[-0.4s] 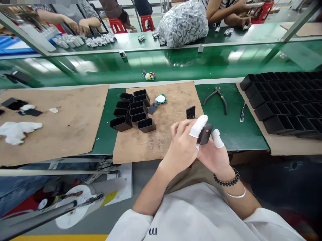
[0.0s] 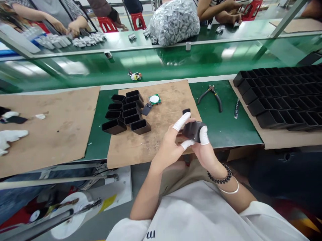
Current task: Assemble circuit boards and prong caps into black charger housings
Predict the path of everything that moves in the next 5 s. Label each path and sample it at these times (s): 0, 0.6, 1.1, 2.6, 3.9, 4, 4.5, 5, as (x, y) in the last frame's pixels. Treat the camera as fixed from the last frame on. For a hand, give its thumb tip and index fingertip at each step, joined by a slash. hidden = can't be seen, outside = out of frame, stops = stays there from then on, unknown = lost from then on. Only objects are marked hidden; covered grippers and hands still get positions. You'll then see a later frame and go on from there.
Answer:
black charger with prong cap: (194, 131) (183, 126) (195, 62) (140, 67) stops
green circuit board with wired prong cap: (135, 76) (135, 76) (111, 70) (182, 116) (192, 100) (198, 104) (193, 118) (198, 129)
black charger housing: (133, 94) (133, 94) (133, 94) hidden (176, 133) (177, 128) (182, 128) (187, 133)
left hand: (193, 140)/(191, 114) (192, 139)/(181, 118) (123, 65)/(119, 61) unknown
right hand: (202, 125)/(181, 125) (191, 119)/(182, 122) (195, 68)/(201, 58) (180, 126)/(185, 108) (197, 108)/(193, 103) (203, 111)/(198, 106) (194, 131)/(193, 116) (197, 148)/(194, 128)

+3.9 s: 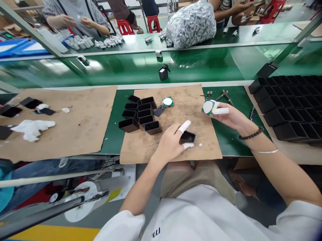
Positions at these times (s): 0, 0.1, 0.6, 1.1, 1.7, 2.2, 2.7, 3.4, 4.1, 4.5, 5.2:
green circuit board with wired prong cap: (209, 107) (215, 112) (209, 126) (219, 141) (228, 153) (222, 151) (219, 151) (205, 140) (202, 142) (199, 135) hidden
black charger housing: (188, 137) (189, 132) (194, 132) (202, 139) (205, 145) (205, 146) (205, 147) (200, 143) (198, 144) (197, 137) (203, 133)
left hand: (193, 144)/(191, 122) (198, 142)/(187, 120) (200, 141)/(189, 122) (204, 147)/(204, 125) (206, 154)/(211, 130) (208, 156)/(213, 131) (208, 157)/(211, 133) (203, 157)/(197, 132) (201, 155)/(199, 133) (196, 146)/(193, 129) (183, 143)/(179, 129)
right hand: (210, 114)/(207, 109) (216, 118)/(211, 112) (207, 138)/(206, 121) (212, 156)/(209, 135) (222, 163)/(220, 142) (216, 163)/(216, 139) (212, 162)/(213, 142) (205, 157)/(204, 131) (206, 140)/(207, 136) (198, 141)/(195, 136) (206, 135)/(204, 131)

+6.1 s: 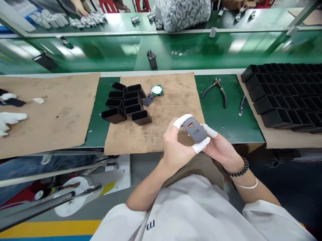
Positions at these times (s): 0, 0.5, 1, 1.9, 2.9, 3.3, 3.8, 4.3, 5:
green circuit board with wired prong cap: hidden (187, 125) (193, 85) hidden hidden hidden hidden hidden hidden
black charger housing: (195, 130) (189, 123) (189, 85) (173, 49) stops
green circuit board with wired prong cap: (157, 90) (157, 90) (157, 90) (158, 91) (173, 100) (175, 102) (193, 99) (197, 116) (196, 130)
black charger housing: (141, 117) (141, 117) (141, 117) (141, 117) (158, 125) (164, 127) (170, 122) (178, 126) (185, 131)
left hand: (206, 136)/(192, 117) (176, 119)/(188, 125) (184, 133)/(189, 129) (146, 136)/(143, 126) (162, 125)/(153, 113) (171, 138)/(155, 111) (182, 124)/(167, 110) (185, 142)/(174, 109) (190, 139)/(190, 116)
right hand: (203, 124)/(198, 127) (202, 133)/(204, 126) (191, 93)/(194, 81) (162, 93)/(155, 87) (179, 99)/(173, 99) (180, 101)/(174, 101) (196, 106)/(190, 99) (197, 127)/(196, 110) (194, 149)/(195, 123)

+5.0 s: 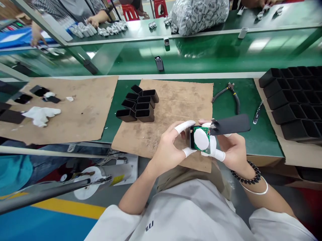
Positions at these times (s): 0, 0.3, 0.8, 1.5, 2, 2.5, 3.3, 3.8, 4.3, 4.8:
green circuit board with wired prong cap: (201, 139) (201, 140) (200, 142) (201, 144) (198, 144) (195, 140) (194, 146) (195, 145) (194, 137) (195, 134)
black charger housing: (191, 137) (191, 139) (191, 140) (192, 141) (189, 143) (189, 141) (192, 147) (189, 145) (190, 138) (193, 135)
left hand: (196, 145)/(197, 122) (198, 147)/(198, 123) (197, 147)/(198, 125) (195, 149)/(200, 126) (193, 148)/(197, 129) (196, 148)/(195, 129) (199, 162)/(193, 134) (189, 151)/(191, 133) (184, 142)/(190, 128) (189, 141)/(191, 125)
right hand: (198, 156)/(202, 130) (198, 155)/(203, 133) (197, 157)/(200, 134) (198, 159)/(201, 138) (197, 156)/(196, 139) (195, 150)/(193, 133) (198, 164)/(195, 127) (210, 132)/(205, 134) (206, 143)/(205, 135) (197, 141)/(190, 133)

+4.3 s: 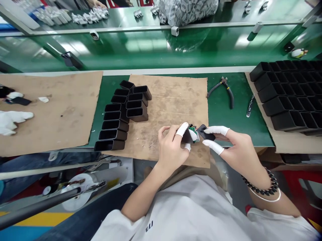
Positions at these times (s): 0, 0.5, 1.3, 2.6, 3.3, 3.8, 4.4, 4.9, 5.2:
green circuit board with wired prong cap: (194, 135) (194, 132) (193, 118) hidden hidden hidden hidden hidden hidden
black charger housing: (188, 135) (191, 132) (190, 122) (195, 129) (196, 132) (195, 132) (195, 132) (195, 127) (193, 127)
left hand: (182, 140)/(188, 125) (186, 138)/(188, 122) (186, 135)/(182, 120) (193, 142)/(191, 120) (196, 142)/(195, 121) (196, 142)/(194, 121) (195, 140)/(195, 120) (180, 140)/(173, 119) (184, 142)/(179, 121)
right hand: (205, 140)/(203, 132) (196, 138)/(188, 130) (196, 127)/(193, 114) (195, 139)/(195, 121) (197, 137)/(189, 123) (198, 141)/(192, 126) (193, 138)/(192, 126) (193, 132)/(191, 126) (191, 133)/(187, 125)

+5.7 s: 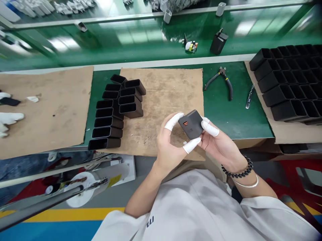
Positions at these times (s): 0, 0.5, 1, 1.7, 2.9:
black charger housing: (192, 125) (194, 127) (186, 126) (184, 122) (192, 26)
left hand: (198, 138)/(183, 114) (198, 140)/(184, 116) (170, 127)/(195, 128) (197, 130)/(184, 113) (172, 123)/(176, 127)
right hand: (199, 121)/(193, 121) (202, 112)/(203, 115) (201, 128)/(203, 115) (192, 118)/(184, 117) (122, 41)/(126, 37)

